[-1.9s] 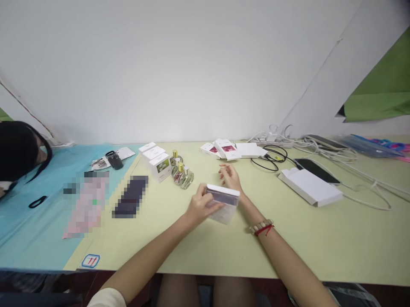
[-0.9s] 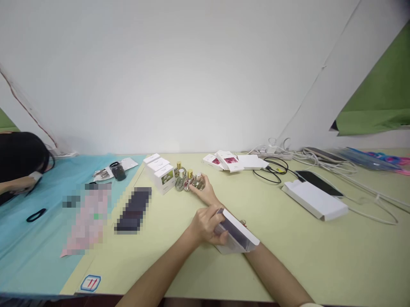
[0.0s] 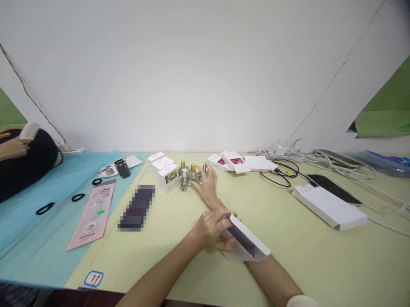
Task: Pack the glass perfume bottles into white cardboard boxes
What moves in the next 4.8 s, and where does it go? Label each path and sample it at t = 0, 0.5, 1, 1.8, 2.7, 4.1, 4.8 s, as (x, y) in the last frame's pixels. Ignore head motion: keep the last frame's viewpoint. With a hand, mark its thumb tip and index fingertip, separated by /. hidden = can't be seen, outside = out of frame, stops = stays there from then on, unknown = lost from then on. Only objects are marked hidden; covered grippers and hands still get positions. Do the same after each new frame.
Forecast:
white perfume box with green picture: (245, 240) (245, 241) (225, 221) (205, 193) (209, 192) (206, 190) (212, 193)
round green perfume bottle with silver cap: (184, 182) (187, 186) (200, 194) (240, 206) (210, 183) hidden hidden
left hand: (236, 241)/(236, 225) (236, 241)/(238, 225) (219, 217)/(218, 209) (208, 193)/(202, 185) (206, 195)/(201, 186) (198, 188)/(199, 185) (208, 201)/(206, 195)
right hand: (193, 179)/(196, 166) (186, 180)/(180, 171) (196, 197)/(192, 187) (240, 206)/(222, 187) (213, 185)/(208, 178) (203, 184)/(200, 178) (220, 180)/(220, 183)

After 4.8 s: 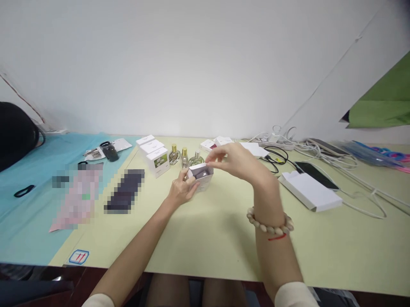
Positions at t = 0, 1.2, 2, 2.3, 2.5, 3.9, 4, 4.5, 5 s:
left hand: (197, 185)/(195, 179) (197, 183)/(198, 179) (195, 179)/(196, 173) (197, 182)/(195, 172) (198, 182)/(194, 171) (191, 175)/(191, 164) (190, 174)/(190, 165) (189, 171)/(192, 163) (191, 173)/(196, 169)
right hand: (210, 164)/(210, 167) (201, 171)/(208, 177) (205, 164)/(209, 174) (199, 170)/(203, 170) (200, 171)/(202, 169) (208, 165)/(206, 164) (211, 167)/(208, 165) (205, 168)/(205, 170) (209, 165)/(209, 156)

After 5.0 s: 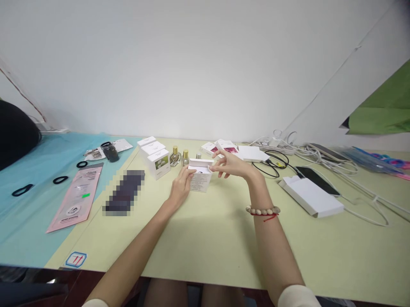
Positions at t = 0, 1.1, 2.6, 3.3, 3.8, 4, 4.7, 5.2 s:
white perfume box with green picture: (200, 176) (199, 179) (168, 164) (165, 167) stops
left hand: (192, 176)/(197, 172) (193, 176)/(194, 176) (173, 164)/(166, 157) (170, 165)/(160, 158) (172, 166)/(171, 163) (174, 168)/(175, 165) stops
right hand: (210, 168)/(211, 159) (205, 173)/(200, 169) (223, 164)/(222, 164) (229, 166)/(230, 160) (224, 169)/(224, 161) (225, 172)/(226, 165) (221, 167)/(226, 156) (217, 165)/(218, 157)

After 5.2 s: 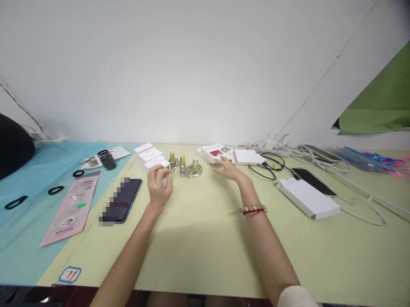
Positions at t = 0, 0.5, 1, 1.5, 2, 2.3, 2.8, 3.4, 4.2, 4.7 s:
white cardboard insert: (247, 157) (247, 157) (247, 157) (247, 157) (241, 148) (236, 140) (203, 185) (197, 191) (198, 189) (195, 185)
left hand: (167, 175)/(171, 174) (169, 176)/(172, 172) (172, 177)/(175, 174) (179, 181)/(183, 179) (181, 181)/(184, 179) (194, 187)/(189, 173) (211, 203)/(192, 168) (192, 182)/(201, 182) (187, 175)/(207, 185) (187, 174)/(196, 183)
right hand: (214, 170)/(214, 161) (211, 168)/(212, 159) (236, 166)/(232, 164) (229, 169)/(236, 163) unknown

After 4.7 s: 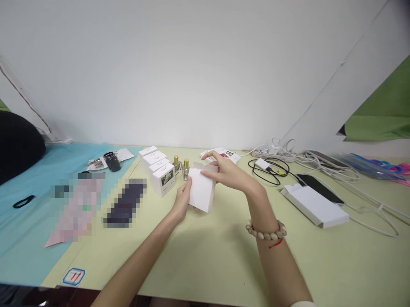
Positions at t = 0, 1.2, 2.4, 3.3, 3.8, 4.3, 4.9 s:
white cardboard insert: (202, 188) (288, 177) (214, 164) (218, 169) (218, 176) (214, 177) (208, 179)
white perfume box with red picture: (219, 154) (225, 156) (211, 195) (209, 198) (209, 195) (209, 195) (208, 192)
left hand: (192, 177)/(200, 186) (225, 172)/(232, 160) (203, 185)/(191, 173) (207, 192)/(204, 179) (207, 194)/(197, 180) (206, 191)/(201, 177) (206, 191)/(199, 172)
right hand: (205, 173)/(199, 162) (300, 168)/(299, 156) (226, 161)/(220, 153) (230, 170)/(225, 163) (226, 176)/(221, 176) (216, 178)/(214, 174) (204, 181)/(203, 185)

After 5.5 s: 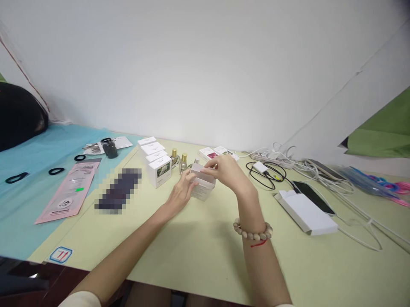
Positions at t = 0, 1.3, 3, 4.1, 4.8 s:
round pink perfume bottle with gold cap: (183, 165) (183, 165) (186, 174) hidden (197, 175)
white perfume box with red picture: (202, 184) (191, 197) (200, 216) (192, 186) (177, 170)
left hand: (195, 184)/(198, 176) (191, 179)/(208, 191) (200, 196)/(224, 221) (189, 174)/(184, 170) (162, 162)/(162, 163)
right hand: (202, 170)/(205, 176) (208, 163)/(203, 154) (186, 166)/(187, 164) (194, 179)/(196, 177) (195, 183)/(204, 179)

